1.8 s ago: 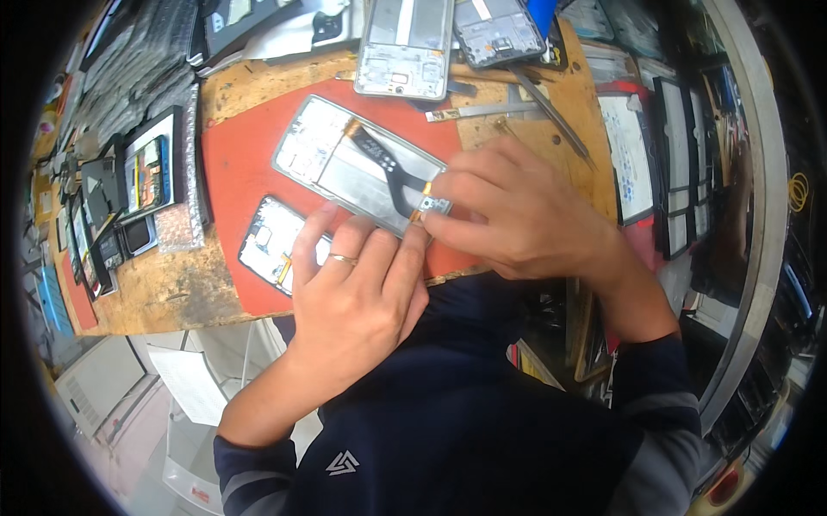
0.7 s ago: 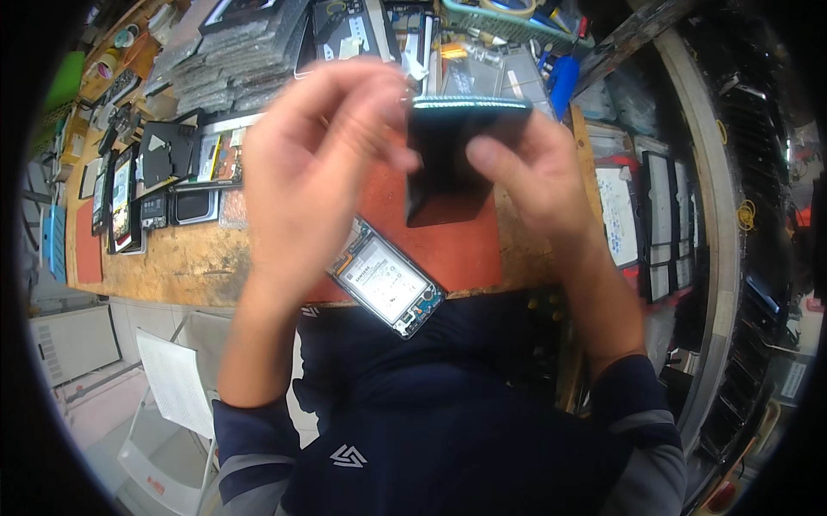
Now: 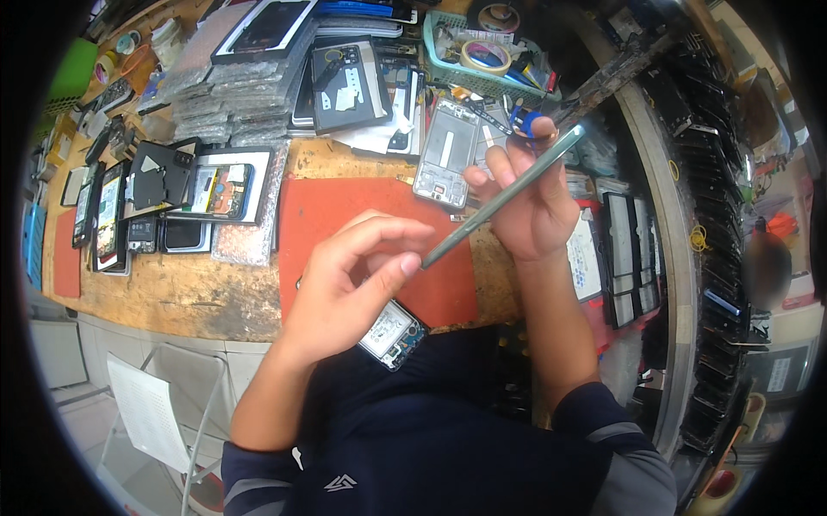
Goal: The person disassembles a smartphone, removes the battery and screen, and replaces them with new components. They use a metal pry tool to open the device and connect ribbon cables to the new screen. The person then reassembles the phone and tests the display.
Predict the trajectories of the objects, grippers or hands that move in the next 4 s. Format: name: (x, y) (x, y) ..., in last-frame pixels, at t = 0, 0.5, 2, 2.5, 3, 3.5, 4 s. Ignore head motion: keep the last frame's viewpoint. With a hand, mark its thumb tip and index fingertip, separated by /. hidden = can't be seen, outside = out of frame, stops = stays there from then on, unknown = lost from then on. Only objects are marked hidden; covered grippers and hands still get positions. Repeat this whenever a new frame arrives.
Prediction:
green-framed phone screen assembly: (504, 196) (452, 246) (439, 292) (433, 302) (428, 311) (436, 302) (458, 286)
open phone body with battery: (373, 319) (378, 284) stops
black ribbon cable with orange ends: (487, 115) (404, 242) (391, 274) (389, 271) (386, 268) (378, 268) (384, 272)
left hand: (425, 281)/(425, 228) (368, 322)/(355, 234) (356, 306)/(359, 270) (354, 309)/(357, 276) (342, 310)/(347, 287) (344, 310)/(352, 292) (335, 321)/(349, 292)
right hand: (569, 167)/(532, 113) (473, 236)/(437, 225) (414, 285)/(412, 267) (395, 296)/(376, 263) (407, 324)/(377, 281) (416, 323)/(397, 274) (484, 260)/(484, 231)

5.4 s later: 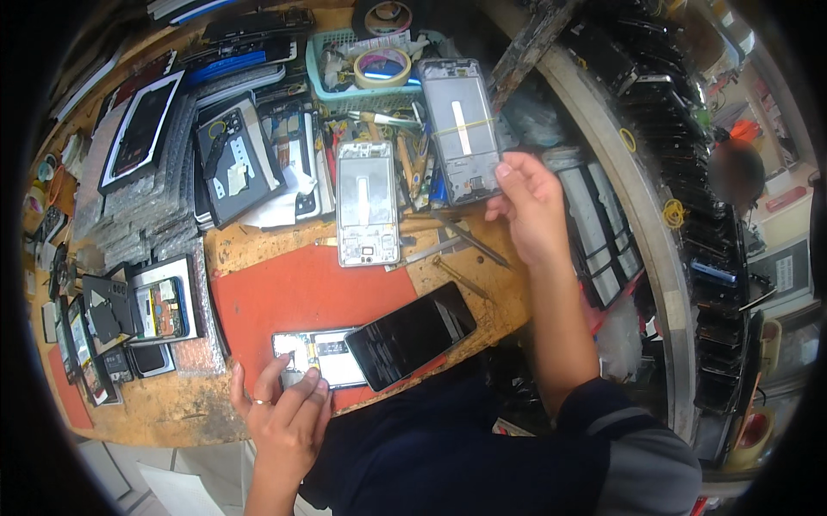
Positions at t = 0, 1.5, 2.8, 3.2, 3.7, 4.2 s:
gray phone frame with rubber band: (461, 130) (307, 188) hidden hidden hidden hidden
left hand: (319, 399)/(317, 392) (318, 399)/(318, 393) (306, 403)/(307, 393) (313, 403)/(309, 393) (381, 393)/(318, 321) (375, 396)/(315, 326)
right hand: (498, 164)/(490, 160) (382, 202)/(383, 191) (432, 126)/(446, 111) (429, 147)/(439, 129) (420, 133)/(433, 127) (423, 128)/(430, 120)

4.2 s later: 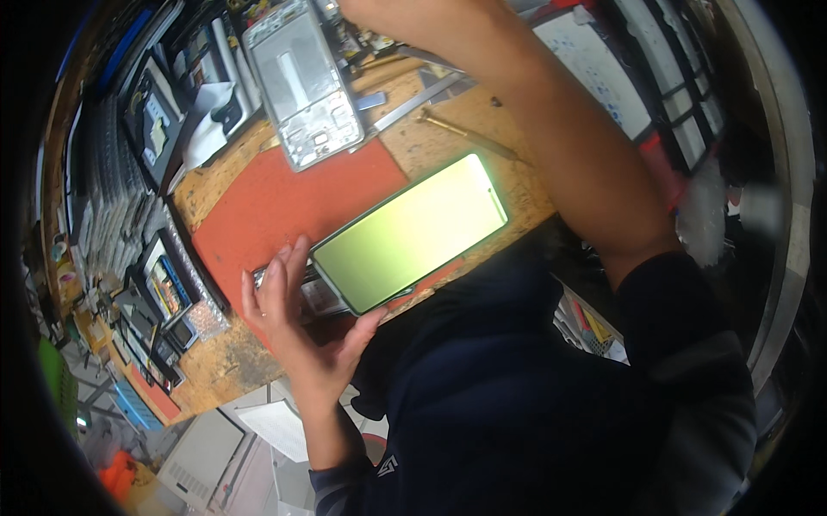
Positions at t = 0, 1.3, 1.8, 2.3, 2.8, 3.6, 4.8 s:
green-framed phone screen assembly: (410, 233) (410, 233) (410, 233) (415, 233) (445, 175) (306, 166) (267, 190)
open phone body with battery: (324, 286) (316, 284) (308, 285) (335, 273) stops
black ribbon cable with orange ends: hidden (313, 272) (306, 272) (332, 265) stops
left hand: (391, 311)/(280, 256) (285, 298)/(284, 290) (271, 296)/(264, 293) (335, 299)/(324, 272) (363, 263)/(337, 249) (217, 234)/(209, 194) (235, 201)/(218, 175)
right hand: outside outside outside (457, 263)/(385, 204) (455, 199)/(404, 137) (408, 167)/(367, 136) (370, 222)/(322, 194)

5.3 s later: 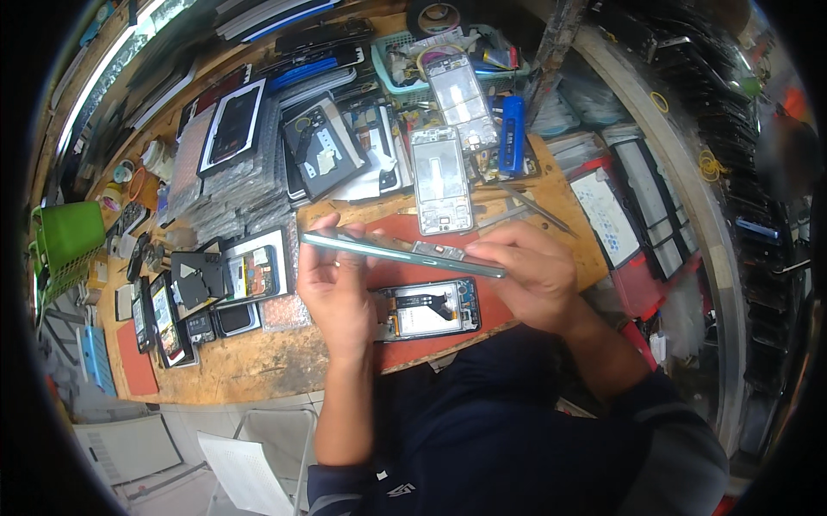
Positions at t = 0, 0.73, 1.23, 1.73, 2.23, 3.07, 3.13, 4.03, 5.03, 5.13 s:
green-framed phone screen assembly: (403, 254) (441, 254) (478, 253) (530, 175) (485, 187) hidden hidden (451, 227) stops
silver-framed phone screen assembly: (441, 181) (441, 181) (441, 181) (440, 180) (377, 172) (451, 233) (456, 222) (394, 282) (392, 268) (393, 268)
left hand: (353, 238)/(334, 215) (386, 264)/(366, 239) (419, 271)/(388, 238) (421, 200)/(401, 173) (367, 208)/(357, 188) (391, 234)/(386, 219) (408, 270)/(396, 248) (383, 303)/(389, 282) (395, 295)/(398, 281) (395, 293)/(398, 281)
right hand: (486, 269)/(469, 246) (480, 249)/(468, 232) (483, 241)/(477, 219) (544, 213)/(540, 210) (516, 219)/(530, 193) (491, 247)/(480, 223) (494, 243)/(484, 217) (479, 288)/(462, 271) (448, 323)/(466, 252) (449, 324)/(467, 254)

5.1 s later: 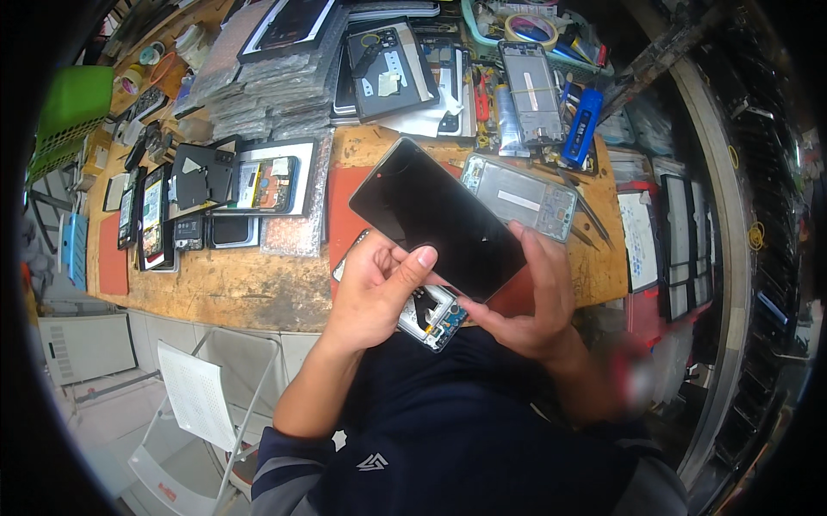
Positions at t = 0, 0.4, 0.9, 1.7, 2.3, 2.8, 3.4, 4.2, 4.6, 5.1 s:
black ribbon cable with orange ends: (421, 297) (421, 297) (421, 297) (421, 297) (421, 297) (425, 294) (458, 253) (461, 288) (457, 262) (467, 261)
silver-framed phone screen assembly: (439, 219) (441, 223) (436, 229) (463, 234) (453, 234) (453, 234) (453, 234) (449, 234) stops
left hand: (428, 247)/(431, 235) (428, 246)/(434, 237) (433, 257)/(431, 253) (357, 260)/(357, 251) (373, 263)/(377, 257) (375, 272)/(381, 263) (398, 219)/(399, 197) (448, 321)/(459, 290) (448, 315)/(465, 282) (462, 321)/(473, 279)
right hand: (468, 296)/(524, 229) (469, 297)/(520, 241) (472, 294)/(512, 261) (525, 245)/(491, 237) (511, 235)/(500, 203) (444, 319)/(445, 283) (471, 276)/(469, 276) (476, 268)/(463, 267) (463, 264)/(465, 258) (482, 255)/(470, 242)

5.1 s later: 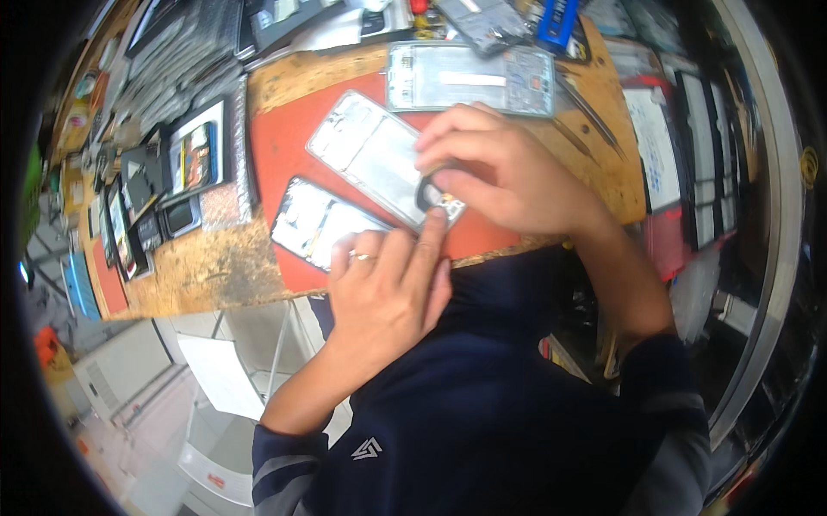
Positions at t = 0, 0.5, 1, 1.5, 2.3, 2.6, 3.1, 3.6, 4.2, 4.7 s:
open phone body with battery: (339, 233) (339, 233) (339, 233) (339, 233) (351, 242) (367, 219) stops
black ribbon cable with orange ends: (425, 190) (459, 191) (466, 95) (483, 121) (394, 209) (373, 198) (389, 199) (385, 206) (386, 203) hidden
silver-framed phone screen assembly: (385, 161) (396, 170) (413, 123) (387, 136) (411, 213) (414, 227) (428, 226) (420, 222) (421, 218) hidden
left hand: (435, 264)/(438, 211) (464, 252)/(460, 232) (508, 236)/(505, 214) (486, 237)/(491, 207) (344, 266)/(319, 176) (366, 254)/(317, 191) (358, 254)/(350, 221) (360, 250)/(351, 218) stops
right hand: (446, 179)/(428, 165) (469, 170)/(453, 147) (496, 147)/(480, 116) (490, 145)/(475, 98) (449, 198)/(415, 156) (431, 222)/(399, 184) (439, 233)/(421, 212) (434, 236)/(416, 215) (419, 210)/(407, 179) (398, 216)/(355, 202)

